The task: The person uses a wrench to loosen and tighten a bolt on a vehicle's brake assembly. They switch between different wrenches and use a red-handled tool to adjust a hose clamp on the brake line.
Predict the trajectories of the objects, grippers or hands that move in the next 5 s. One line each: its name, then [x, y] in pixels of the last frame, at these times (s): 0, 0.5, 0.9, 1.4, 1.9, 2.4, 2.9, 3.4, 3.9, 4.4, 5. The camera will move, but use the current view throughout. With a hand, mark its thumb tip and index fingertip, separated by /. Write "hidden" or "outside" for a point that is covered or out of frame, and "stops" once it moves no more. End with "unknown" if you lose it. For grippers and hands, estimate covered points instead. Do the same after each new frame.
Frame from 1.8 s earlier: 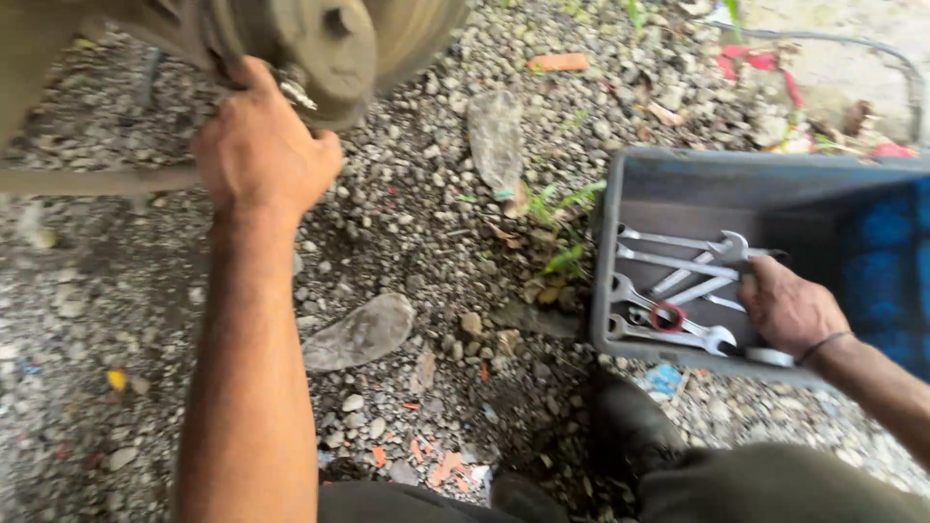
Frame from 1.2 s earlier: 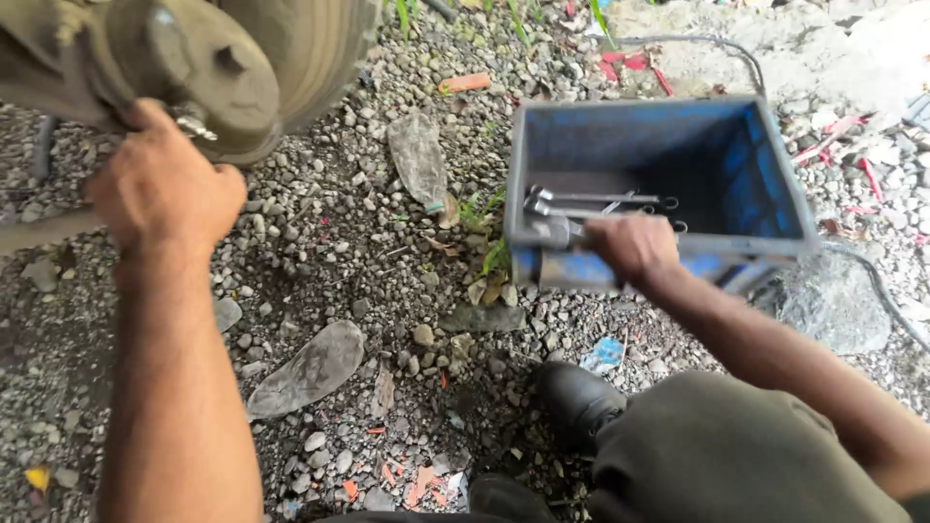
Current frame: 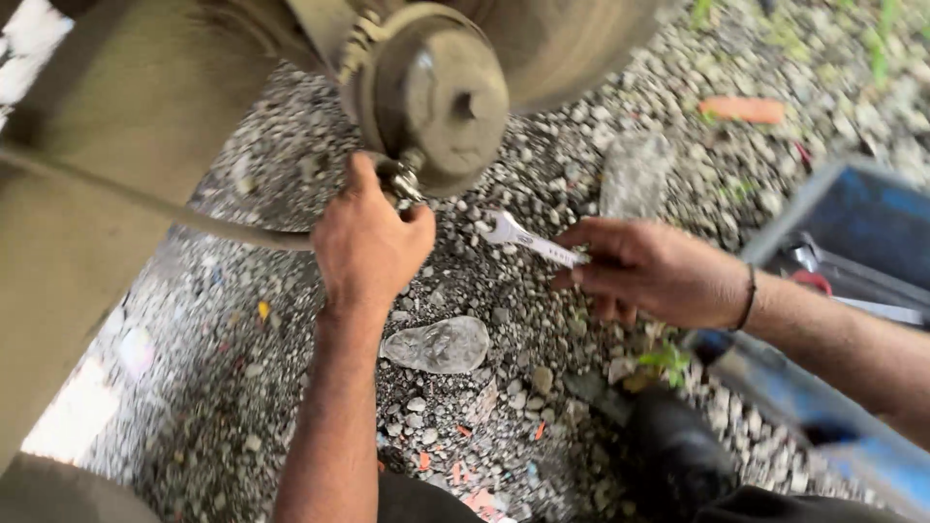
silver open-end wrench: [559, 256] [471, 171] [405, 139] [374, 92] [408, 116] [407, 100] [430, 104] [423, 101] [354, 111] [371, 120] [354, 128]
metal hose fitting with clamps: [407, 177] [387, 205] [385, 206] hidden hidden hidden hidden hidden hidden hidden [403, 190]
left hand: [415, 203]/[379, 165] [402, 221]/[363, 193] [406, 221]/[357, 185] [421, 167]/[360, 111] [423, 158]/[371, 125] [425, 155]/[375, 131] [429, 156]/[378, 126] [426, 149]/[375, 117] [394, 138]/[368, 140] [419, 175]/[391, 205] [399, 210]/[365, 188]
right hand: [576, 277]/[552, 258] [490, 174]/[481, 159] [403, 108]/[396, 110] [346, 99]/[362, 77] [428, 53]/outside [448, 11]/outside [508, 31]/outside [500, 17]/outside outside outside [216, 25]/[221, 31]

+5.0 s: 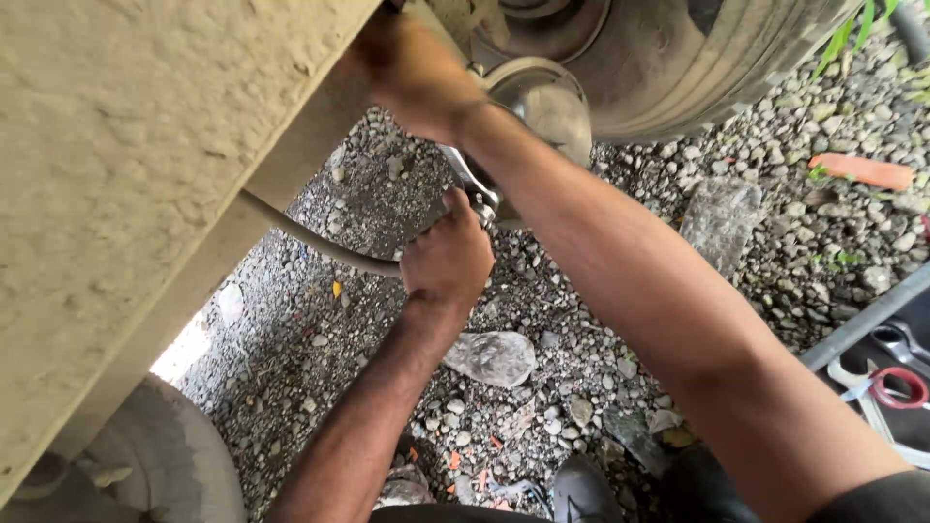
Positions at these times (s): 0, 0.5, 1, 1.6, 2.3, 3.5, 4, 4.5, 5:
silver open-end wrench: [450, 153] [552, 167] [567, 208] [459, 137] [489, 108] hidden [546, 181] [477, 127] [470, 144]
metal hose fitting with clamps: [484, 212] [479, 219] [476, 222] [476, 217] [476, 216] hidden [473, 215] [472, 226] [476, 237]
left hand: [477, 230]/[450, 206] [482, 249]/[465, 227] [485, 248]/[470, 249] [483, 238]/[463, 238] [473, 248]/[460, 245] [466, 233]/[452, 228] [464, 240]/[452, 240] [467, 245]/[456, 248] [472, 250]/[456, 247]
right hand: [353, 59]/[356, 62] [666, 45]/[604, 75] [679, 180]/[613, 185] [424, 35]/[423, 87] [416, 33]/[420, 40] [323, 59]/[340, 65] [611, 108]/[584, 152] [438, 52]/[445, 103] [411, 102]/[402, 121]

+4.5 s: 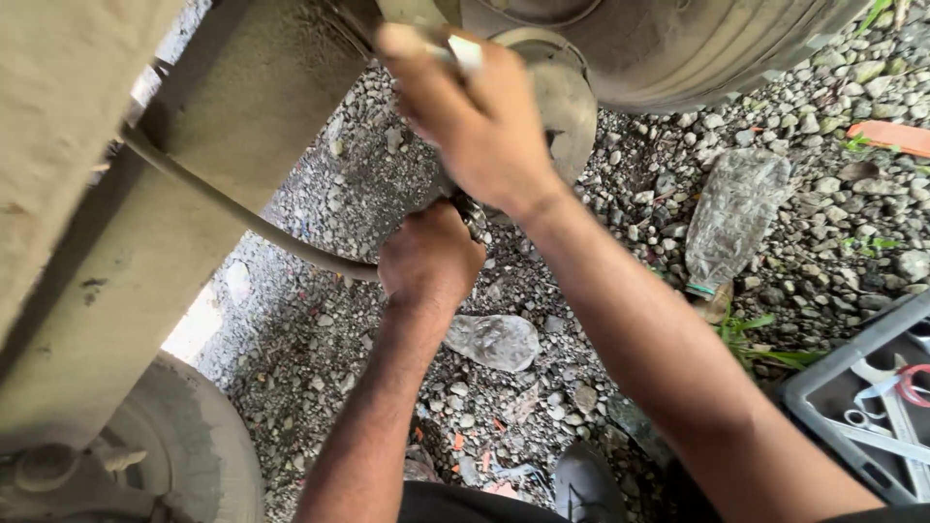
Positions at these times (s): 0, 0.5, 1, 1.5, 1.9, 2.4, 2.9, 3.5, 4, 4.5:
silver open-end wrench: [459, 116] [457, 130] [550, 115] [562, 208] [490, 139] [556, 165] [558, 259] [417, 111] [566, 186] [562, 250]
right hand: [408, 30]/[422, 88] [386, 85]/[380, 106] [519, 18]/[522, 68] [616, 182]/[574, 203] [440, 120]/[431, 125] [565, 96]/[534, 126] [595, 237]/[547, 238] [398, 114]/[402, 115] [586, 135]/[553, 166] [560, 203]/[526, 228]

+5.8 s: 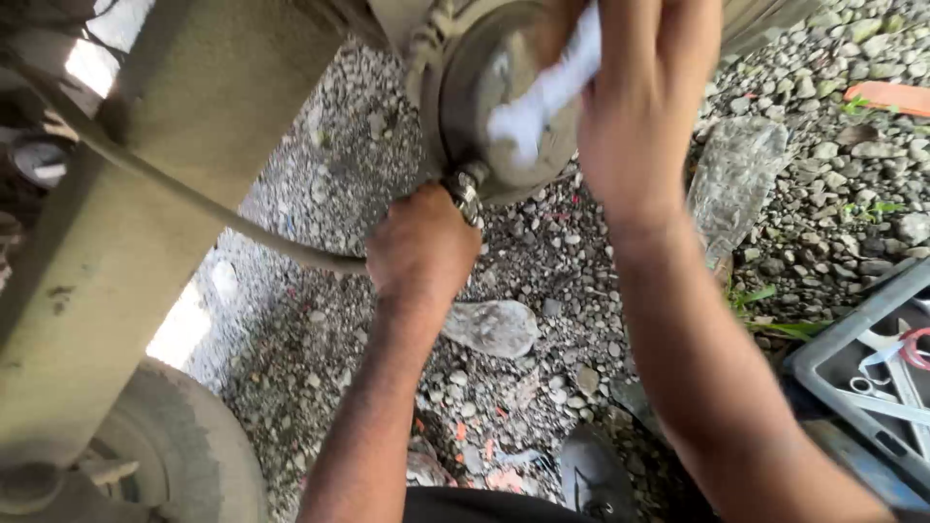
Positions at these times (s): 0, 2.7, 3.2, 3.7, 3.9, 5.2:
silver open-end wrench: [567, 76] [595, 361] stops
red roll of white thread seal tape: [917, 349] outside [834, 301] [655, 213] [597, 147] [508, 140]
right hand: [625, 26]/[619, 15] [922, 341]/[925, 325] outside [650, 255]/[620, 213] [557, 196]/[574, 164] [482, 150]/[496, 133]

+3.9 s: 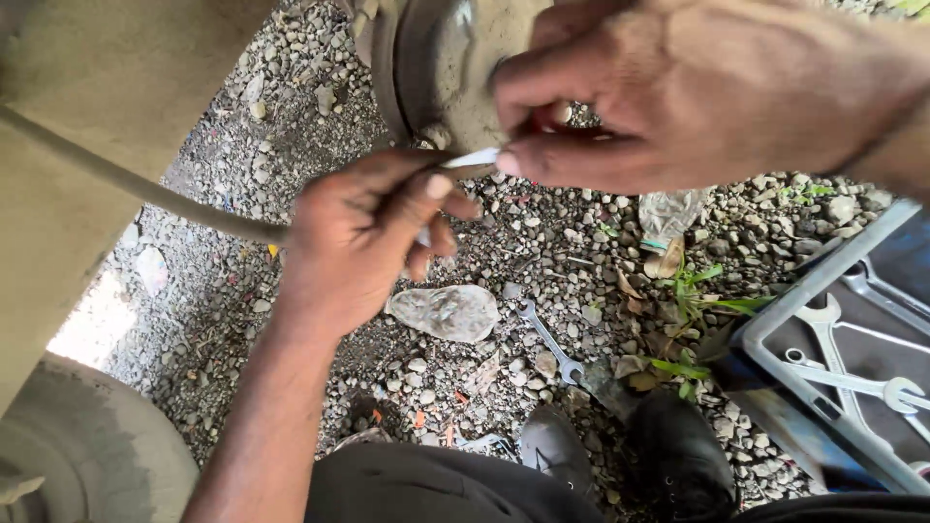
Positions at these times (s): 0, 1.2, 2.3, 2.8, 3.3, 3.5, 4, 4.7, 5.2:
red roll of white thread seal tape: [559, 116] [470, 113] hidden hidden hidden hidden hidden hidden hidden
left hand: [433, 184]/[455, 172] [471, 202]/[423, 191] [411, 181]/[419, 180] [403, 180]/[413, 181] [455, 177]/[455, 176] [454, 177]/[463, 169] [452, 174]/[452, 157] [486, 107]/[495, 117] [469, 219]/[451, 220]
right hand: [517, 169]/[535, 135] [437, 122]/[451, 104] [455, 133]/[463, 103] [444, 110]/[461, 90] [470, 136]/[485, 121] [478, 153]/[492, 137] [486, 172]/[494, 152] [490, 158]/[496, 136] [469, 139]/[488, 131]

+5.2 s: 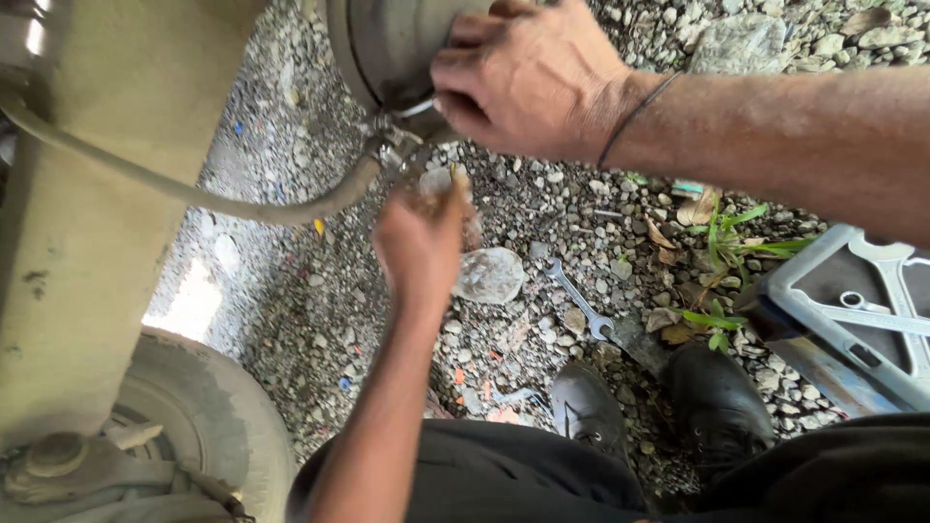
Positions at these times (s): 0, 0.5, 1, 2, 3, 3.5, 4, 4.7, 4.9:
red roll of white thread seal tape: hidden hidden hidden hidden hidden hidden hidden [300, 122] [272, 58]
left hand: [467, 179]/[454, 182] [430, 136]/[432, 142] [457, 131]/[460, 131] [366, 81]/[343, 81] [372, 109]/[355, 117] [367, 101]/[356, 118] [366, 100]/[357, 119] [292, 88]/[297, 101] [262, 35]/[266, 48]
right hand: [452, 95]/[471, 84] [466, 102]/[485, 86] [453, 99]/[479, 80] [443, 98]/[462, 81] [458, 147]/[450, 127] [407, 150]/[414, 144] [372, 152]/[356, 126] [349, 120]/[326, 95] [339, 146]/[328, 125]

